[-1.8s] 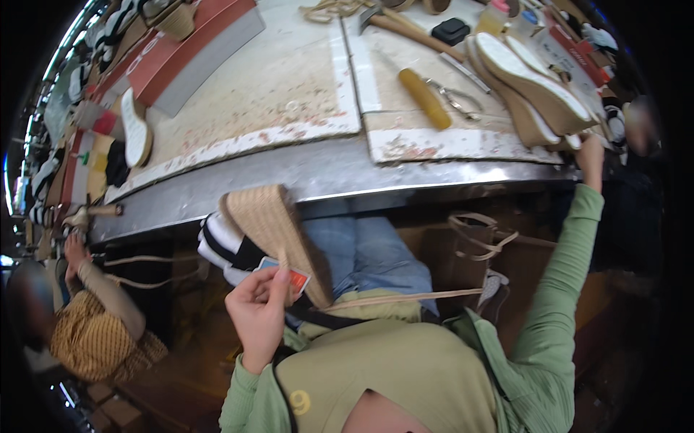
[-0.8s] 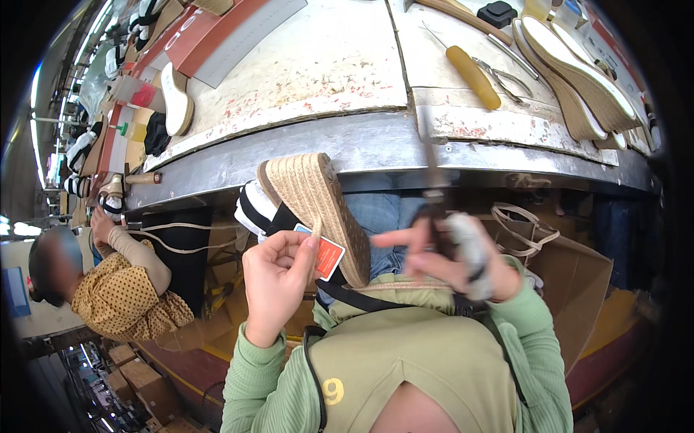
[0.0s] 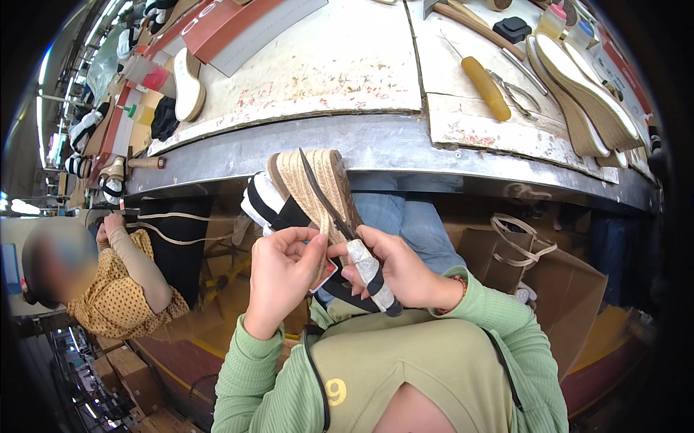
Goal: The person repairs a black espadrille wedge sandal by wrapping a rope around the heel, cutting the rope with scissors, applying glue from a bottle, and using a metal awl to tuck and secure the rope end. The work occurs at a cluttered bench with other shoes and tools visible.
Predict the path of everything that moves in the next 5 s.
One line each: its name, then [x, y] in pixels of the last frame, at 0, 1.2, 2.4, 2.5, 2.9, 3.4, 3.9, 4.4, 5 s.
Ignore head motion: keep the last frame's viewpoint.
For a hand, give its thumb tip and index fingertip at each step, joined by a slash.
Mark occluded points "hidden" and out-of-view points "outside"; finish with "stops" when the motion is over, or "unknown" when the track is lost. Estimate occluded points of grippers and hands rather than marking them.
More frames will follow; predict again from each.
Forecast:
scissors with taped black handles: [349, 236] [407, 282] [405, 273] [405, 273] [404, 272] [402, 272] [409, 271] [412, 271] [407, 280]
beige braided rope: [324, 225] [366, 286] stops
left hand: [321, 238]/[321, 241] [331, 237]/[335, 241] [335, 238]/[342, 245] [336, 239]/[343, 246] [336, 239]/[342, 246] [335, 238]/[342, 245] [337, 238]/[342, 245] [336, 237]/[342, 245] [326, 249]/[331, 250]
right hand: [340, 269]/[344, 257] [394, 303]/[425, 303] [380, 301]/[421, 293] [383, 301]/[421, 292] [381, 304]/[420, 291] [379, 308]/[420, 292] [402, 288]/[422, 288] [409, 288]/[421, 290] [402, 325]/[427, 292]

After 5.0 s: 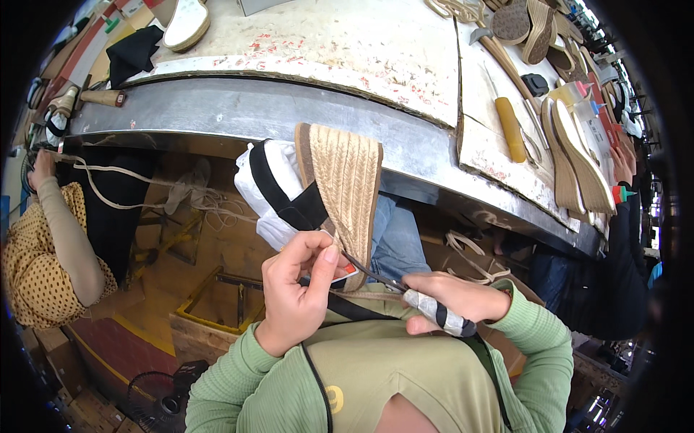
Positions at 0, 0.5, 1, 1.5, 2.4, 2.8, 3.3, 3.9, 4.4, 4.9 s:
black espadrille wedge sandal: [320, 197] [325, 199] [328, 210] [351, 220] [327, 210] [390, 234] [458, 205] [390, 110] [356, 101] [378, 84]
scissors with taped black handles: [406, 290] [461, 93] [449, 74] stops
beige braided rope: [374, 296] [389, 306] [403, 314] [391, 300] [380, 303] [395, 249] stops
left hand: [332, 249]/[335, 250] [325, 269]/[329, 261] [323, 293]/[315, 246] [323, 248]/[303, 191] [318, 278]/[307, 223] [377, 195]/[375, 140] [417, 200]/[429, 143] [329, 106]/[328, 75] [300, 103]/[300, 78] [315, 99]/[296, 59]
right hand: [401, 335]/[418, 302] [453, 114]/[472, 112] [411, 245]/[407, 224] [423, 294]/[420, 294] [351, 262]/[362, 220] [408, 252]/[421, 202] [481, 194]/[467, 153] [580, 181]/[580, 172] [613, 172]/[610, 161] [550, 110]/[547, 85]

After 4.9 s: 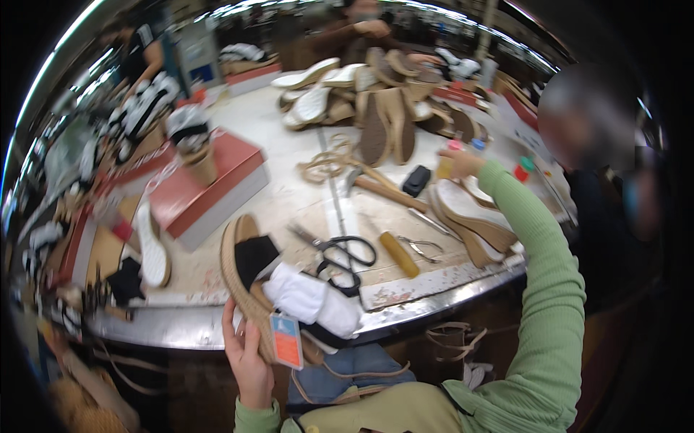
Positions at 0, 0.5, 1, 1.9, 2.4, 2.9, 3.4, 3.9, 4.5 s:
black espadrille wedge sandal: [284, 292] [282, 277] [287, 290] [301, 383] [271, 370] [294, 388] [297, 391] stops
glue bottle with pink cap: [448, 162] [471, 80] [338, 218] [305, 294] [267, 379] [302, 402] [300, 399] [305, 407] [319, 403]
left hand: [252, 322]/[232, 296] [259, 317]/[254, 307] [262, 329]/[261, 317] [279, 391]/[281, 359] [255, 355]/[258, 342] [282, 375]/[287, 363] [291, 373]/[296, 362] stops
right hand: [448, 177]/[436, 156] [470, 98]/[480, 71] [356, 248]/[341, 154] [372, 291]/[327, 197] [351, 401]/[291, 268] [350, 428]/[324, 343] [353, 425]/[323, 362] [350, 425]/[332, 363] [361, 422]/[342, 356]

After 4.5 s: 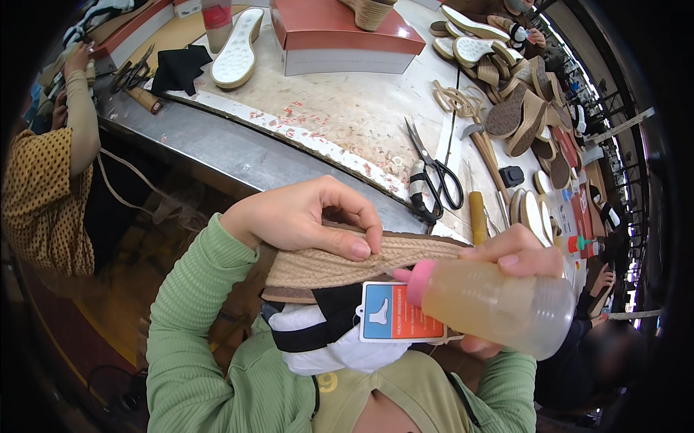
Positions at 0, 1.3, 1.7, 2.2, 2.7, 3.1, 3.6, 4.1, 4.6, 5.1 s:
black espadrille wedge sandal: [355, 287] hidden [358, 282] [359, 282] [360, 283] [365, 274] [338, 181] [354, 171] [358, 171] [353, 163]
glue bottle with pink cap: [488, 302] [502, 284] [498, 281] [492, 284] [500, 280] [617, 216] [565, 162] [541, 188] stops
right hand: [435, 355]/[504, 260] [450, 335]/[519, 235] [443, 326]/[511, 230] [439, 340]/[502, 229] [450, 331]/[515, 229] [626, 269]/[636, 211] [565, 179]/[573, 153] [536, 182]/[539, 184] [481, 151]/[481, 126] [363, 191]/[369, 182]

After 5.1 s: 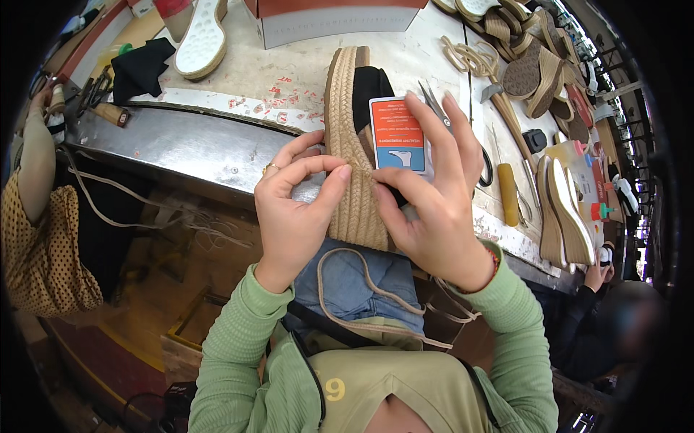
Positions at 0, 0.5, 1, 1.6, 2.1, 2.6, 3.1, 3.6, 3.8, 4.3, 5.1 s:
black espadrille wedge sandal: [367, 152] [365, 152] [365, 149] [366, 151] [365, 149] [364, 152] [362, 151] [363, 149] [357, 143] [353, 142] [351, 140]
metal awl with silver handle: [531, 184] [531, 184] [531, 184] [531, 184] [531, 184] [531, 184] [531, 184] [527, 178] [560, 176] [472, 202] [449, 202]
left hand: [344, 172]/[338, 161] [346, 171]/[341, 159] [353, 172]/[347, 159] [351, 168]/[338, 153] [348, 164]/[333, 147] [329, 166]/[313, 151] [330, 177]/[314, 165] [334, 181]/[321, 163] [343, 178]/[327, 159] [346, 173]/[338, 158] [344, 170]/[332, 160]
right hand: [385, 188]/[392, 177] [378, 197]/[373, 179] [382, 199]/[375, 178] [382, 198]/[375, 167] [381, 196]/[373, 170] [494, 180]/[509, 179] [523, 208]/[530, 194] [530, 196]/[532, 189] [551, 180]/[554, 173] [418, 202]/[460, 186] [387, 197]/[422, 179]

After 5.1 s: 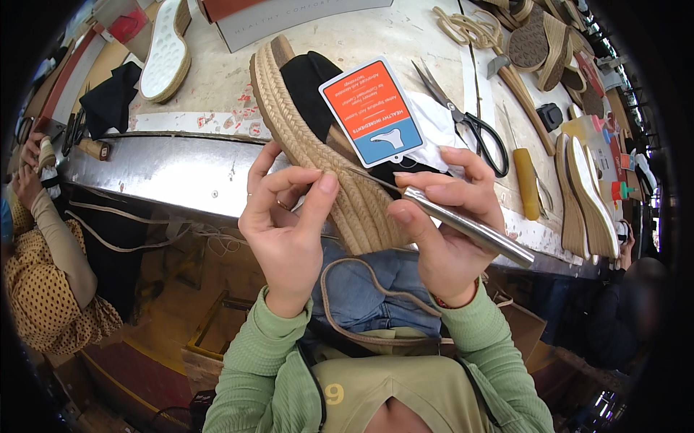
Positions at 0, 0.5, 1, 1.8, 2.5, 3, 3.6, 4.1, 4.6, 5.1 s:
metal awl with silver handle: [455, 221] [459, 221] [453, 227] [458, 229] [448, 232] [453, 235] [456, 244] [444, 231] [437, 233] [443, 229]
right hand: [382, 212]/[422, 188] [385, 213]/[428, 193] [382, 215]/[418, 197] [385, 220]/[429, 202] [378, 220]/[419, 206] [384, 223]/[426, 217] [388, 225]/[428, 223] [377, 216]/[417, 210] [377, 215]/[412, 210] [378, 211]/[417, 198]

